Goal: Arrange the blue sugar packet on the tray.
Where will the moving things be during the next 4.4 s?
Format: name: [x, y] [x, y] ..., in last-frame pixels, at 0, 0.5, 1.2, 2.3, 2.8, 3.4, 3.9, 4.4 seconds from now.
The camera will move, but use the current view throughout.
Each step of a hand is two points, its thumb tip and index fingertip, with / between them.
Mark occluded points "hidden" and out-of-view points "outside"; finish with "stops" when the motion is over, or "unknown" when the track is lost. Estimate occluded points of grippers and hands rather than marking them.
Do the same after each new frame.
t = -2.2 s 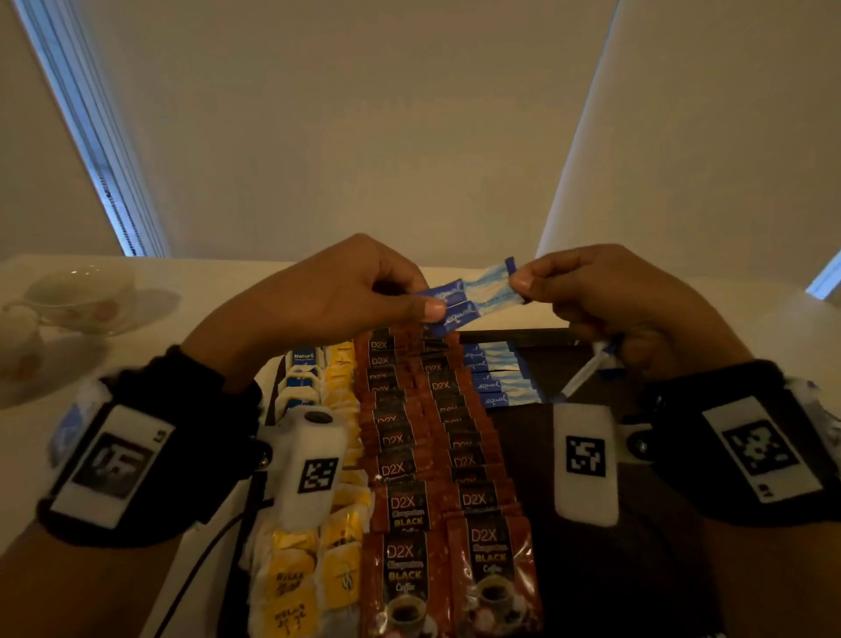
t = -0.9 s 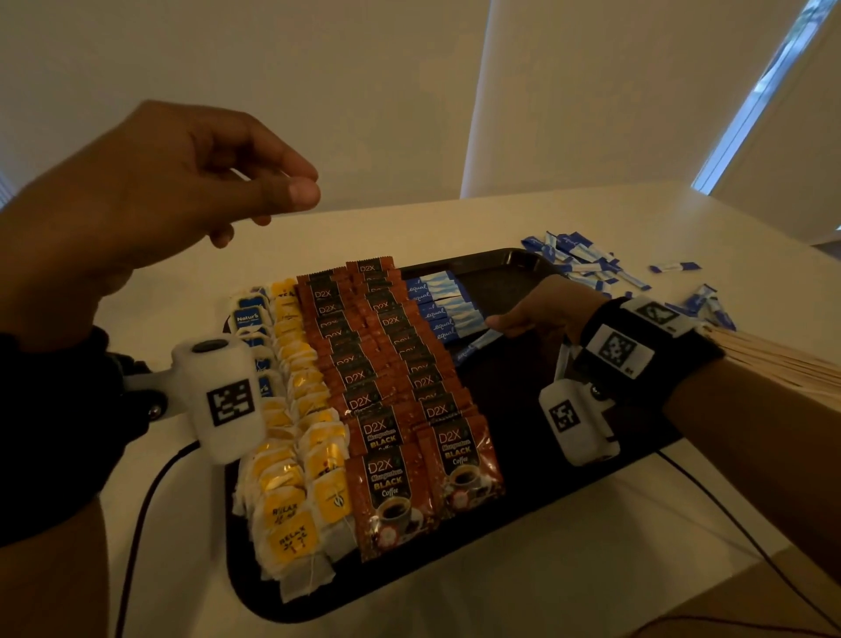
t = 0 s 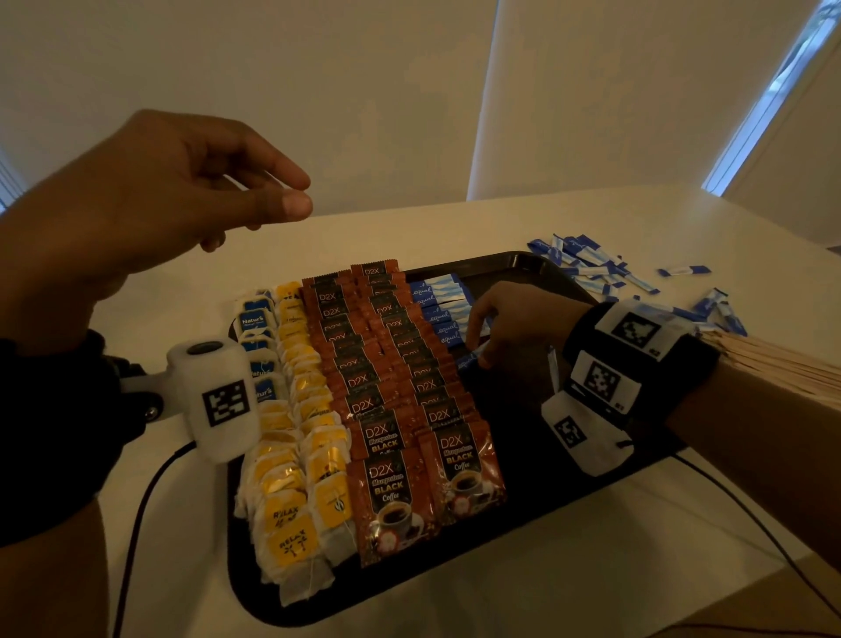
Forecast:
pair of blue sugar packets: hidden hidden [541, 352] [528, 471] [479, 453] [491, 514] [489, 472] [489, 493]
single blue sugar packet: hidden hidden [541, 393] [513, 510] [627, 581] [736, 637] [661, 623] outside
left hand: [309, 198]/[318, 179] [303, 182]/[319, 171] [578, 361]/[511, 343] [515, 491]/[528, 512] [428, 503]/[457, 505] [479, 546]/[482, 527] [453, 495]/[475, 493] [484, 483]/[487, 433]
right hand: [475, 356]/[465, 341] [470, 344]/[463, 331] [561, 192]/[543, 221] [522, 418]/[519, 356] [566, 420]/[532, 417] [540, 475]/[541, 500] [536, 464]/[522, 475] [510, 487]/[496, 487]

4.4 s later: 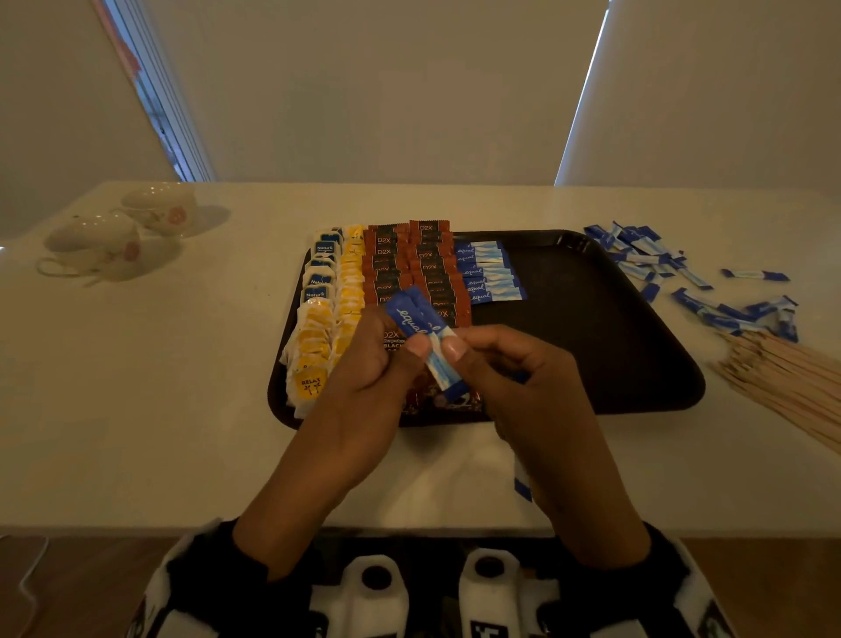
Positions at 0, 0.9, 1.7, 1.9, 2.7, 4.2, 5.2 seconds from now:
pair of blue sugar packets: [430, 342] [448, 365] [445, 335] [451, 340] [503, 310] stops
single blue sugar packet: [523, 480] hidden [562, 481] [563, 472] hidden [460, 331] [535, 317]
left hand: [424, 329]/[439, 304] [435, 361]/[445, 344] [426, 333]/[440, 313] [432, 343]/[445, 321] [402, 320]/[397, 307] [467, 352]/[492, 352] [419, 314]/[420, 294]
right hand: [447, 344]/[435, 339] [469, 369]/[463, 362] [496, 355]/[496, 355] [498, 357]/[498, 355] [532, 307]/[545, 308] [450, 342]/[437, 352] [574, 313]/[568, 316]

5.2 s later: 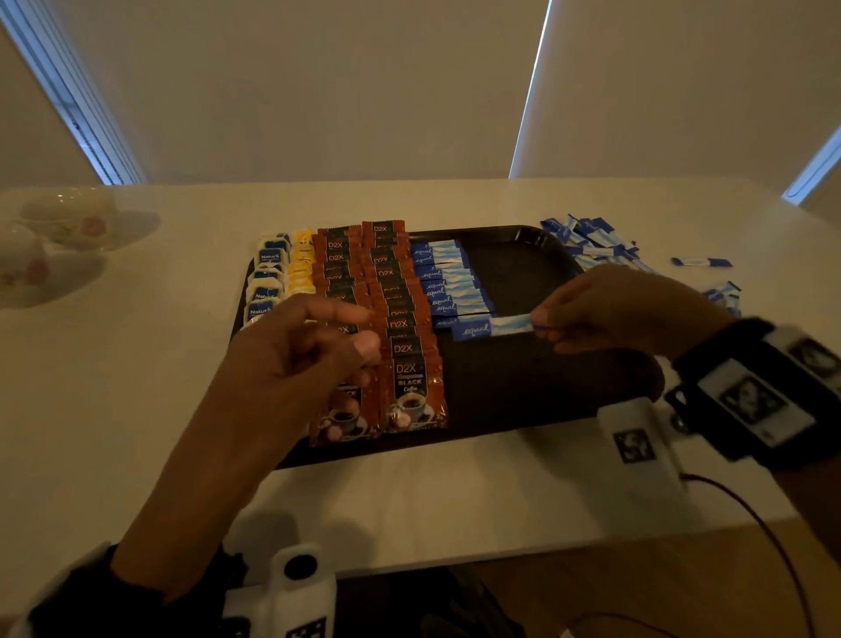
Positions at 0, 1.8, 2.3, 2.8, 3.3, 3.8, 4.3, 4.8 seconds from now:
single blue sugar packet: [497, 325] [477, 323] stops
bunch of blue sugar packets: [594, 242] hidden hidden hidden [371, 311] [319, 360] [321, 350] [293, 341]

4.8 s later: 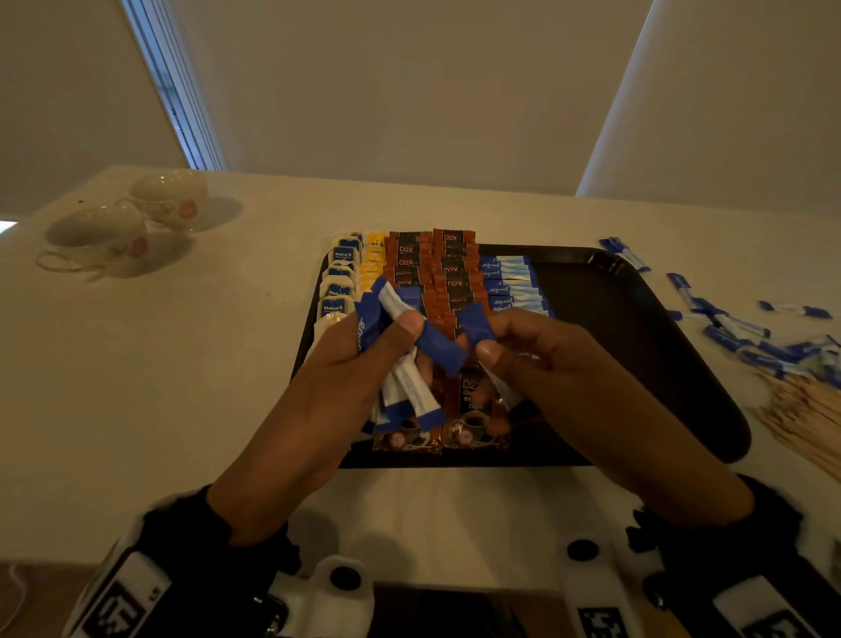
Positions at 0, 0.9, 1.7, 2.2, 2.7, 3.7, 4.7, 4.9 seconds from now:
bunch of blue sugar packets: [398, 355] [372, 348] [384, 350] [384, 341] [389, 324] [403, 330] [401, 343] [396, 345]
pair of blue sugar packets: [484, 349] [495, 344] [470, 394] [483, 364] [485, 366] [503, 362] [574, 376] [555, 377]
left hand: [411, 318]/[426, 315] [425, 317]/[422, 321] [448, 338]/[432, 352] [444, 326]/[439, 334] [442, 310]/[448, 318] [454, 313]/[457, 323] [454, 329]/[460, 330] [449, 332]/[455, 332]
right hand: [476, 342]/[457, 352] [479, 342]/[469, 332] [477, 340]/[446, 362] [508, 341]/[500, 308] [532, 365]/[503, 366] [536, 389]/[524, 395] [616, 383]/[614, 388] [595, 381]/[594, 384]

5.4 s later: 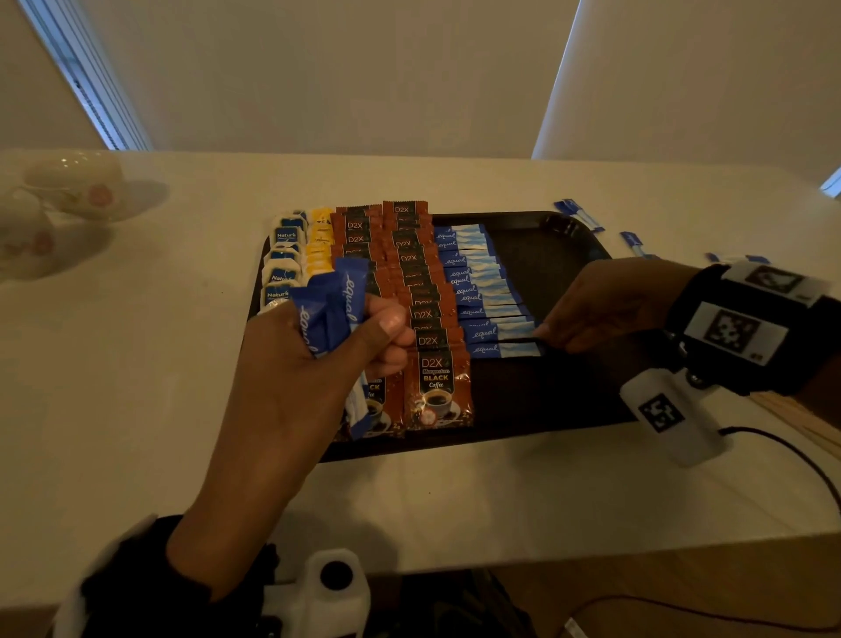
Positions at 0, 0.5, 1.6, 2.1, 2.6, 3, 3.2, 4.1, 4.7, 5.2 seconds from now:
bunch of blue sugar packets: [338, 329] [354, 325] [460, 375] [369, 109] [353, 74] [367, 74] [356, 60] [379, 86] [403, 113] [320, 43]
pair of blue sugar packets: hidden hidden hidden [444, 126] [428, 91] [440, 90] [443, 91] [433, 107] [416, 200] [392, 89]
left hand: [391, 315]/[396, 308] [396, 296]/[416, 311] [510, 394]/[493, 412] [428, 100]/[426, 164] [412, 83]/[422, 58] [423, 83]/[428, 47] [418, 68]/[427, 75] [420, 92]/[424, 108] [460, 157]/[419, 164] [373, 39]/[372, 69]
right hand: [542, 336]/[545, 333] [527, 293]/[532, 286] [490, 353]/[485, 355] [491, 111]/[490, 107] [470, 56]/[450, 77] [469, 97]/[459, 71] [480, 100]/[471, 57] [474, 80]/[468, 82] [427, 135]/[416, 138] [404, 115]/[399, 141]

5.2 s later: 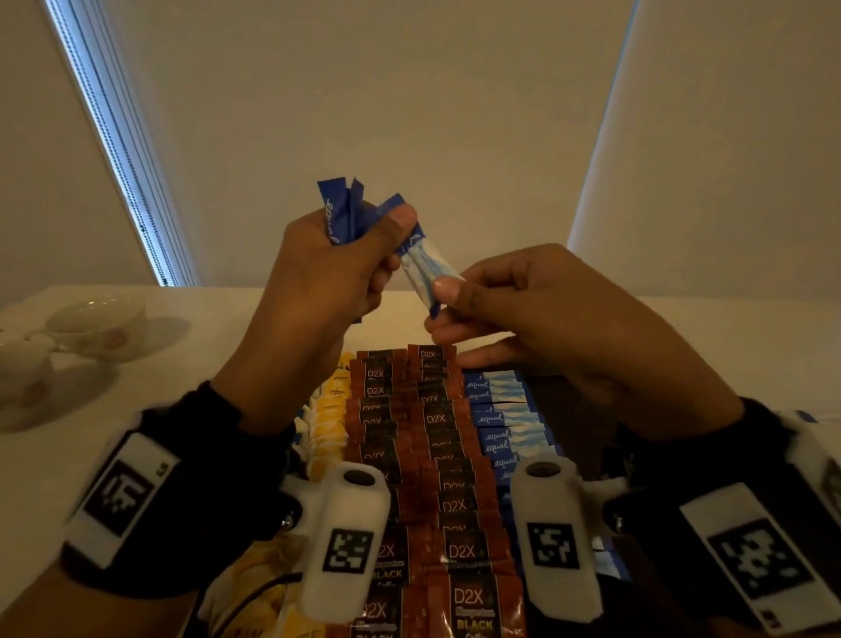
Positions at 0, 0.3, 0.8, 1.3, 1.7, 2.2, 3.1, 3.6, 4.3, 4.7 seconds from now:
bunch of blue sugar packets: [344, 214] [354, 219] [367, 224] [368, 226] [330, 194] [348, 189] [349, 180] [351, 180] [383, 196] [384, 245]
pair of blue sugar packets: [419, 255] [442, 251] [455, 242] [458, 244] [517, 352] [599, 565] [583, 618] [565, 612] [572, 618] [572, 618]
left hand: [401, 209]/[399, 236] [415, 221]/[418, 233] [420, 228]/[424, 228] [421, 227]/[425, 228] [385, 174]/[397, 203] [415, 172]/[417, 203] [411, 174]/[414, 205] [415, 172]/[417, 204] [419, 213]/[449, 227] [389, 187]/[442, 203]
right hand: [433, 284]/[426, 306] [472, 259]/[470, 255] [495, 227]/[493, 232] [499, 233]/[499, 243] [574, 339]/[570, 352] [644, 547]/[642, 559] [631, 587]/[639, 576] [566, 632]/[544, 582] [483, 319]/[481, 315] [427, 240]/[427, 273]

